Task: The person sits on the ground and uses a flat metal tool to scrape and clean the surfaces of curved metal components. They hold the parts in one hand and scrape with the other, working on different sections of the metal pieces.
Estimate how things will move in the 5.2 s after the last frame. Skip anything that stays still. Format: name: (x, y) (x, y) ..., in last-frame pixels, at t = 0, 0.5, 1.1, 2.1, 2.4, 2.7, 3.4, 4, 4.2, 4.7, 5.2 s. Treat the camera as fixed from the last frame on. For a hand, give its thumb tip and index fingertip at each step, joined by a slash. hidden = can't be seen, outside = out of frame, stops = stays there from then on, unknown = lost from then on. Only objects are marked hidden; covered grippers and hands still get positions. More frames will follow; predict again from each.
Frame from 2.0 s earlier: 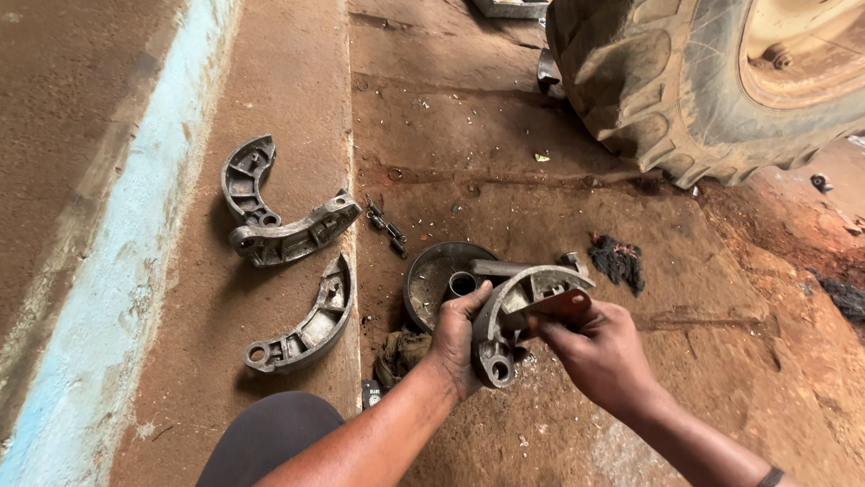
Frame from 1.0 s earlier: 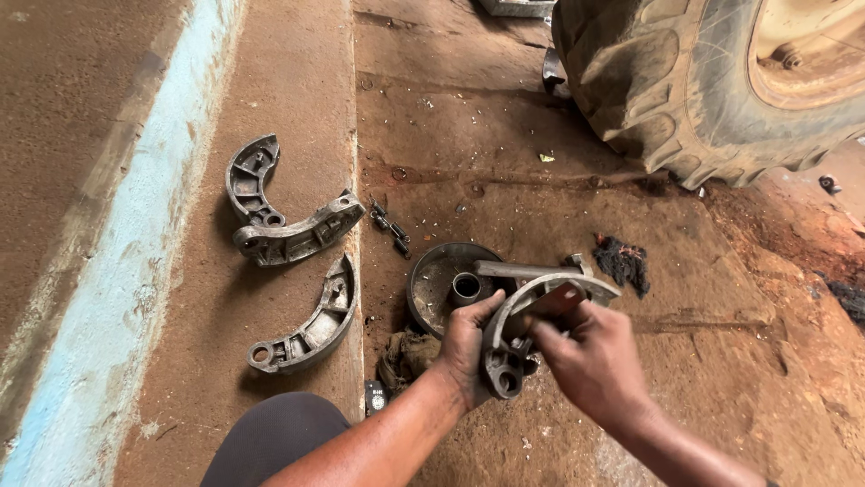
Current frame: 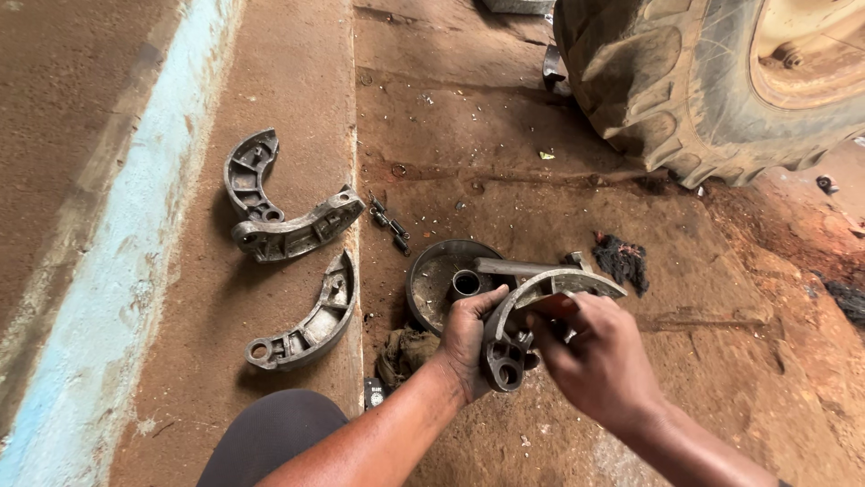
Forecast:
flat reddish metal scraper blade: (545, 306) (549, 304) (549, 317) (544, 336) (542, 324) (545, 323) (545, 317) (550, 310) (543, 312) (568, 294) (558, 305)
right hand: (537, 321)/(534, 324) (535, 322)/(527, 320) (534, 330)/(525, 320) (529, 355)/(516, 342) (526, 349)/(517, 339) (526, 350)/(516, 337) (530, 341)/(519, 331) (536, 333)/(532, 335) (527, 331)/(522, 331) (555, 311)/(547, 303) (544, 324)/(536, 311)

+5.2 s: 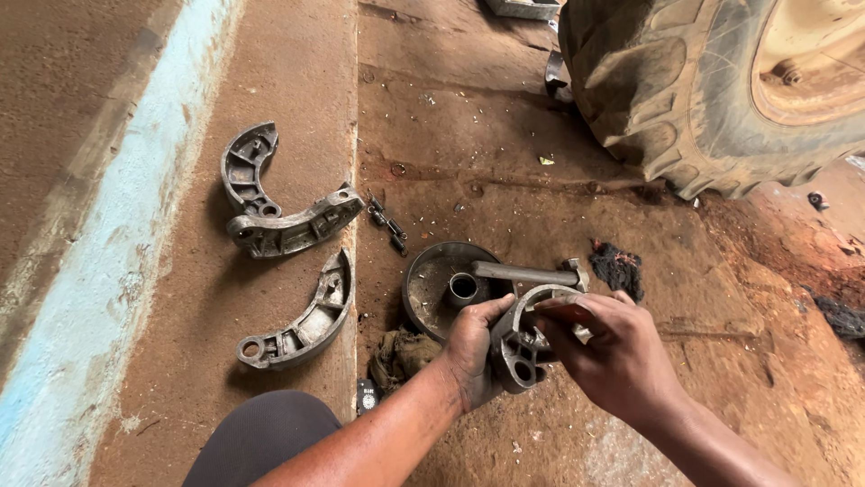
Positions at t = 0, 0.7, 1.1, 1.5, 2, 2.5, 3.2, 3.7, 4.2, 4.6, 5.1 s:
flat reddish metal scraper blade: (560, 313) (559, 317) (564, 313) (551, 319) (558, 322) (556, 327) (560, 321) (551, 315) (557, 324) (549, 329) (543, 329)
right hand: (545, 331)/(538, 318) (545, 338)/(535, 332) (550, 330)/(541, 326) (541, 338)/(530, 326) (543, 328)/(543, 321) (540, 345)/(533, 328) (545, 341)/(533, 326) (539, 337)/(533, 330) (543, 343)/(536, 329) (542, 353)/(529, 340) (539, 348)/(527, 341)

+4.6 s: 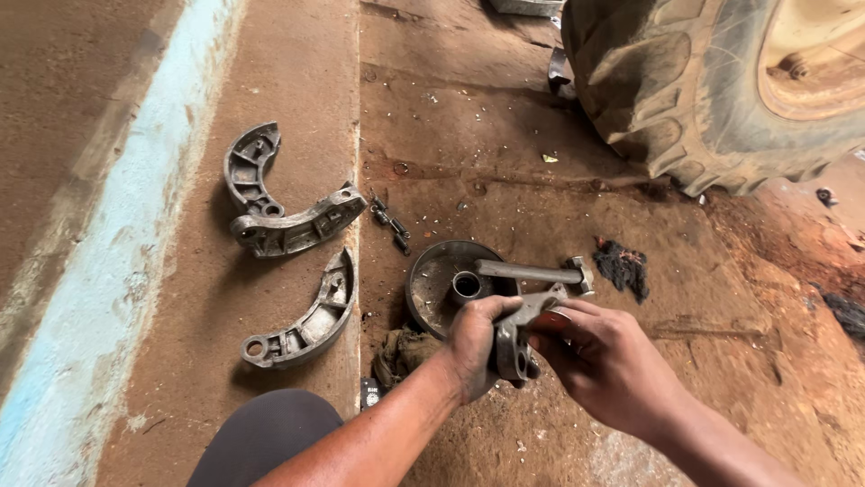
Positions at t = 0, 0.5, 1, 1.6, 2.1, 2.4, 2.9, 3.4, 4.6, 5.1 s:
curved metal brake shoe: (516, 322) (518, 323) (516, 318) (515, 318) (517, 305) (515, 308) (510, 310) (515, 285) (517, 296) (516, 293)
flat reddish metal scraper blade: (547, 325) (542, 324) (535, 365) (556, 308) (555, 312) (554, 312) (548, 316) (556, 325) (549, 337) (543, 327)
left hand: (514, 294)/(541, 312) (515, 297)/(544, 316) (502, 291)/(536, 306) (506, 289)/(537, 300) (497, 283)/(531, 300) (499, 286)/(538, 296) (497, 282)/(529, 298) (477, 269)/(514, 267) (484, 280)/(522, 279) (481, 286)/(517, 287)
right hand: (541, 349)/(528, 336) (538, 344)/(525, 337) (559, 369)/(520, 333) (539, 326)/(536, 327) (536, 334)/(532, 336) (545, 325)/(537, 334) (535, 342)/(525, 341) (524, 342)/(520, 322) (511, 361)/(503, 354) (509, 352)/(494, 344)

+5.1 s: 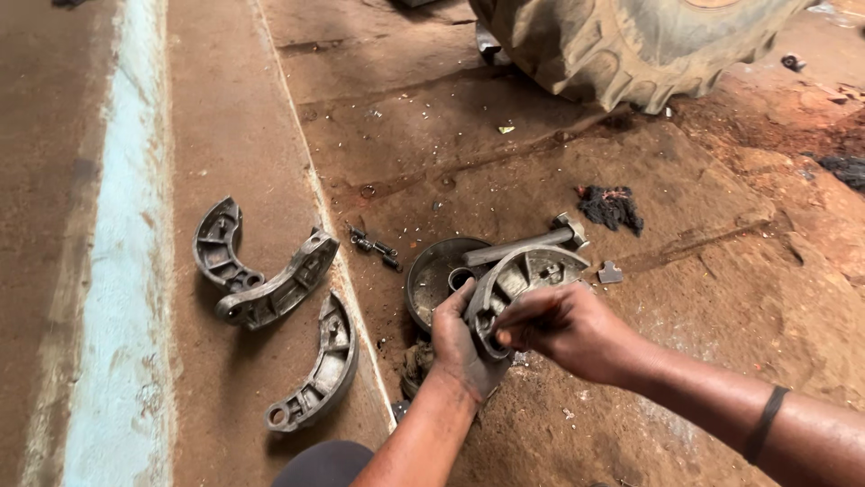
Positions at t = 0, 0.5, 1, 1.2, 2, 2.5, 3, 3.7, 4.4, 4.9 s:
curved metal brake shoe: (506, 279) (518, 277) (524, 274) (520, 271) (508, 261) (517, 265) (523, 285) (541, 314) (527, 294) (523, 295)
flat reddish metal scraper blade: (534, 307) (538, 308) (546, 307) (549, 298) (556, 297) (552, 306) (592, 264) (584, 257) (552, 282) (554, 282)
left hand: (471, 279)/(505, 272) (483, 277)/(515, 273) (486, 272)/(522, 267) (483, 269)/(517, 260) (465, 269)/(507, 260) (480, 269)/(520, 265) (500, 274)/(523, 279) (508, 272)/(545, 290) (488, 264)/(545, 269) (482, 259)/(539, 286)
right hand: (505, 339)/(491, 334) (512, 334)/(498, 332) (514, 333)/(505, 331) (518, 324)/(516, 324) (522, 317)/(523, 336) (522, 334)/(519, 340) (566, 279)/(565, 293) (555, 280)/(555, 290) (527, 308)/(522, 316) (530, 306)/(529, 314)

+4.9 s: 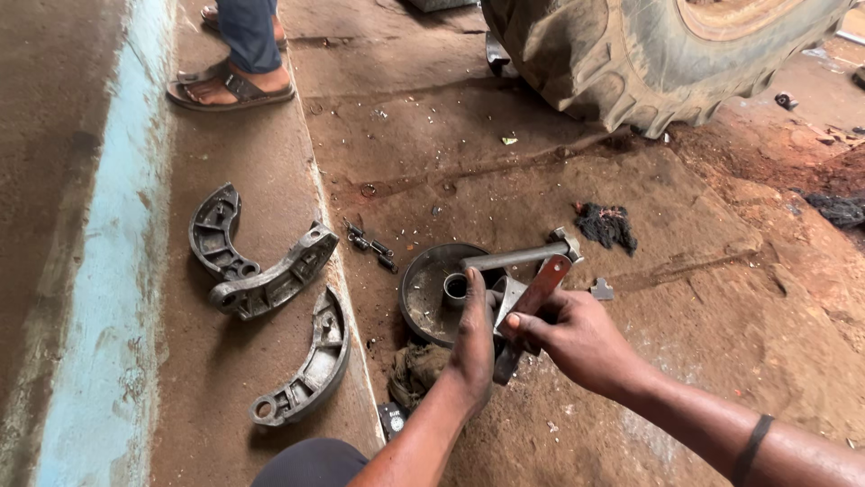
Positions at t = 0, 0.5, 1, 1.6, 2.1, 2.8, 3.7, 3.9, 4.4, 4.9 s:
curved metal brake shoe: (506, 308) (501, 313) (494, 315) (493, 325) (493, 330) (491, 330) (488, 333) (493, 329) stops
flat reddish metal scraper blade: (535, 294) (526, 309) (524, 309) (520, 314) (521, 300) (508, 329) (508, 335) (511, 330) (543, 281) (533, 297)
left hand: (464, 274)/(521, 298) (454, 271)/(516, 303) (449, 271)/(508, 286) (501, 300)/(496, 298) (498, 301)/(497, 300) (496, 304)/(508, 304) (493, 301)/(495, 305) (494, 297)/(499, 302) (485, 294)/(496, 305) (484, 296)/(504, 305)
right hand: (513, 319)/(513, 326) (513, 332)/(508, 333) (508, 335)/(508, 337) (506, 344)/(499, 332) (506, 333)/(503, 330) (491, 366)/(491, 356) (493, 370)/(490, 358) (497, 361)/(495, 357) (521, 312)/(523, 313) (511, 326)/(511, 330)

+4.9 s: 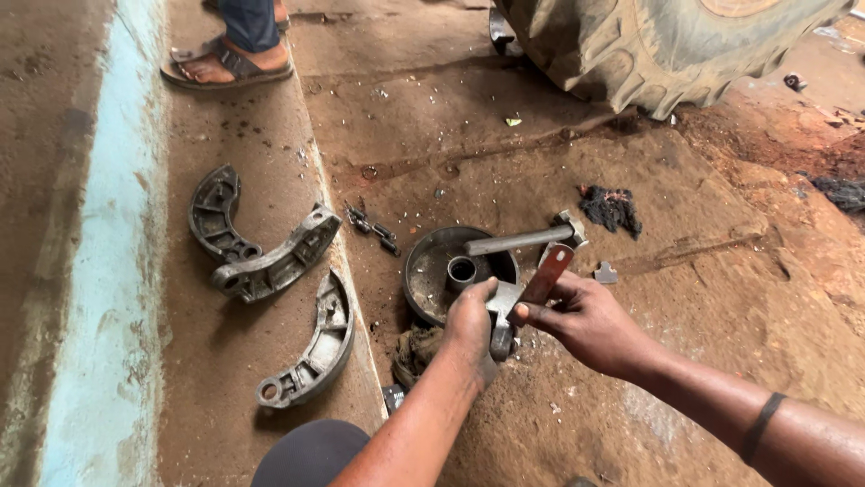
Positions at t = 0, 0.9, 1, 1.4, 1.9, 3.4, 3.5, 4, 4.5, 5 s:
flat reddish metal scraper blade: (541, 281) (525, 298) (530, 289) (525, 302) (519, 308) (532, 287) (526, 294) (542, 270) stops
left hand: (489, 281)/(510, 290) (491, 292)/(493, 297) (494, 290)/(499, 294) (492, 294)/(498, 295) (488, 285)/(505, 291) (489, 287)/(507, 292) (487, 285)/(506, 290) (499, 289)/(509, 297) (488, 261)/(529, 293) (467, 262)/(517, 288)
right hand: (518, 310)/(517, 315) (509, 324)/(509, 323) (509, 320)/(507, 320) (508, 327)/(503, 325) (503, 337)/(501, 334) (515, 314)/(512, 318) (509, 323)/(502, 319) (523, 298)/(521, 302) (522, 296)/(519, 299) (520, 296)/(512, 294)

